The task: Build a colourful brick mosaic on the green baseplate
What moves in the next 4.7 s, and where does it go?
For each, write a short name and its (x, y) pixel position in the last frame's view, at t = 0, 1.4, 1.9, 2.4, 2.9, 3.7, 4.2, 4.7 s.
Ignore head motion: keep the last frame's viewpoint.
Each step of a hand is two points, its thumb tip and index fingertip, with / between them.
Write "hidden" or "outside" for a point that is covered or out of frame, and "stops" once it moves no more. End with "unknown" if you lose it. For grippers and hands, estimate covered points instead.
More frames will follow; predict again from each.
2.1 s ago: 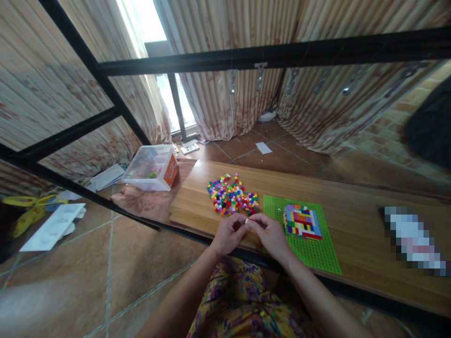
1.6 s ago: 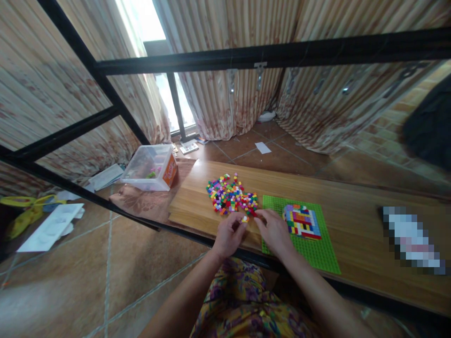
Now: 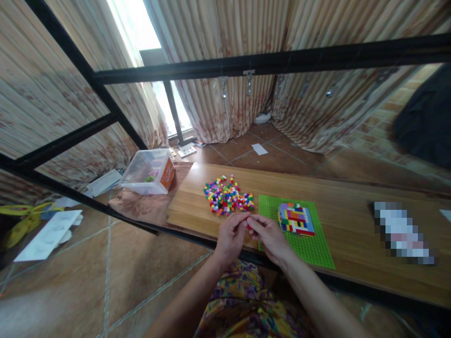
small red brick: (249, 225) (253, 220) (256, 221) (256, 222) (256, 221) (258, 222) (259, 222) (286, 220)
left hand: (247, 222)/(252, 216) (255, 220)/(257, 219) (260, 223)/(258, 221) (259, 224)/(256, 222) (259, 222)/(257, 221) (260, 221)/(259, 222) (261, 222)/(262, 223) (269, 226)/(266, 223)
right hand: (247, 220)/(245, 223) (255, 223)/(253, 219) (258, 219)/(255, 222) (259, 221)/(259, 221) (261, 223)/(257, 219) (263, 223)/(260, 222) (264, 224)/(261, 223) (291, 220)/(287, 217)

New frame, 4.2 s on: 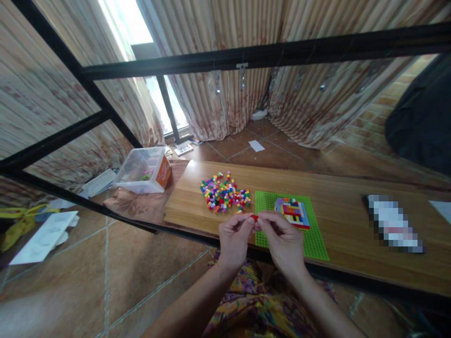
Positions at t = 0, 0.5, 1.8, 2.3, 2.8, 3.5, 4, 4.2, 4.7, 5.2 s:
small red brick: (254, 218) (282, 214) (292, 199) (292, 200) hidden hidden hidden hidden hidden hidden
left hand: (257, 217)/(257, 219) (265, 222)/(262, 218) (252, 226)/(255, 226) (246, 217)/(249, 215) (238, 212)/(240, 211) (237, 208)/(240, 208) (241, 214)/(243, 215) (242, 215)/(244, 216) (241, 214)/(245, 211) (241, 215)/(246, 211)
right hand: (260, 220)/(256, 219) (286, 215)/(282, 212) (295, 200)/(290, 200) (293, 202)/(289, 198) (309, 214)/(306, 211) (314, 224)/(311, 222) (262, 223)/(254, 221) (256, 209)/(248, 206) (247, 209)/(246, 207) (249, 213)/(246, 210)

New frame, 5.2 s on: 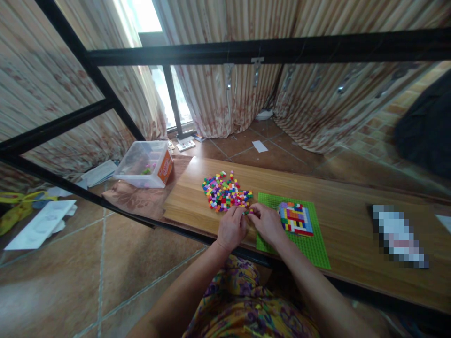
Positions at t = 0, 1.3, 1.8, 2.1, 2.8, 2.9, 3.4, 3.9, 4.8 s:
small green brick: (247, 212) (244, 212) (254, 215) (256, 215) (252, 219) (251, 219) hidden hidden hidden
left hand: (243, 216)/(248, 212) (244, 215)/(243, 211) (254, 218)/(253, 211) (256, 219)/(255, 213) (253, 222)/(251, 219) (251, 223)/(249, 220) (235, 227)/(240, 223) (234, 217)/(240, 212) (254, 218)/(257, 214)
right hand: (250, 215)/(248, 211) (255, 208)/(251, 209) (259, 214)/(256, 210) (259, 215)/(256, 210) (255, 219)/(251, 215) (253, 220)/(249, 216) (254, 217)/(249, 215) (249, 213)/(246, 215) (268, 219)/(263, 216)

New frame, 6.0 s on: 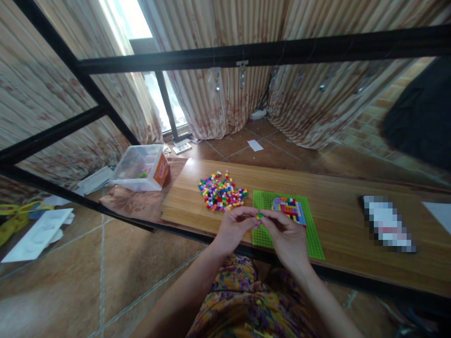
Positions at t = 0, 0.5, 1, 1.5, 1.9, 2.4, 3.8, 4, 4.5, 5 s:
small green brick: (259, 217) (258, 215) (260, 216) (260, 217) (259, 218) (259, 220) (295, 199) stops
left hand: (263, 220)/(260, 214) (260, 222)/(266, 220) (258, 214)/(254, 211) (262, 215)/(259, 214) (261, 218)/(261, 219) (258, 221)/(259, 220) (242, 220)/(245, 214) stops
right hand: (263, 219)/(259, 214) (260, 218)/(257, 214) (263, 219)/(260, 216) (265, 220)/(259, 217) (264, 221)/(259, 219) (261, 224)/(257, 221) (295, 200)/(292, 200) (296, 201)/(291, 201) (295, 202)/(289, 204) (295, 201)/(287, 202)

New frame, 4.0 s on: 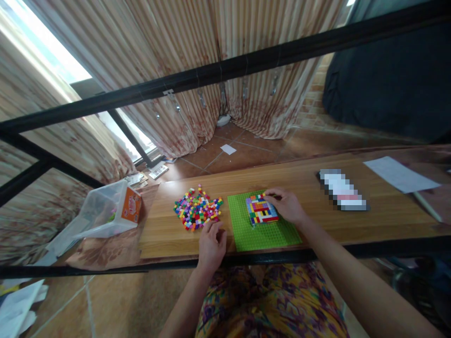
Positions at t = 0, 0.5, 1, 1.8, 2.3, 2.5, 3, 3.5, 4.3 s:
small purple brick: hidden hidden hidden hidden hidden hidden (221, 232) (241, 225) (248, 203)
left hand: (222, 232)/(225, 225) (222, 231)/(225, 226) (221, 231)/(225, 226) (221, 231)/(225, 226) (213, 232)/(219, 226) (213, 232)/(219, 230) (226, 225)/(224, 221) (242, 226)/(239, 219) (247, 209)/(247, 198)
right hand: (265, 197)/(263, 198) (264, 199)/(261, 202) (263, 198)/(259, 201) (263, 197)/(260, 202) (273, 189)/(266, 192) (277, 194)/(272, 197) (253, 226)/(248, 226) (239, 231)/(240, 228) (277, 198)/(272, 198)

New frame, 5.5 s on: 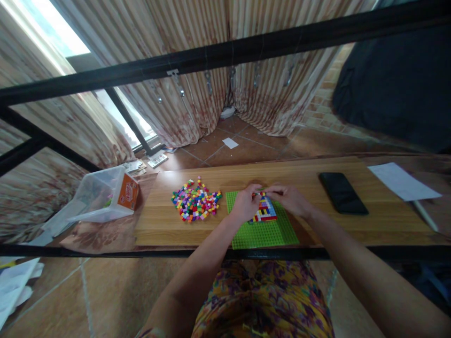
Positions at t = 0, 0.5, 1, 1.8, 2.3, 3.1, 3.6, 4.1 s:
left hand: (258, 197)/(264, 188) (258, 196)/(263, 187) (265, 196)/(270, 194) (249, 204)/(249, 193) (199, 222)/(200, 217) (199, 221)/(201, 221) (201, 215)/(204, 216) (255, 227)/(258, 229)
right hand: (266, 194)/(262, 196) (271, 191)/(264, 186) (272, 195)/(266, 195) (277, 198)/(276, 195) (278, 198)/(277, 196) (278, 198)/(276, 197) (279, 196)/(277, 195) (258, 232)/(248, 223)

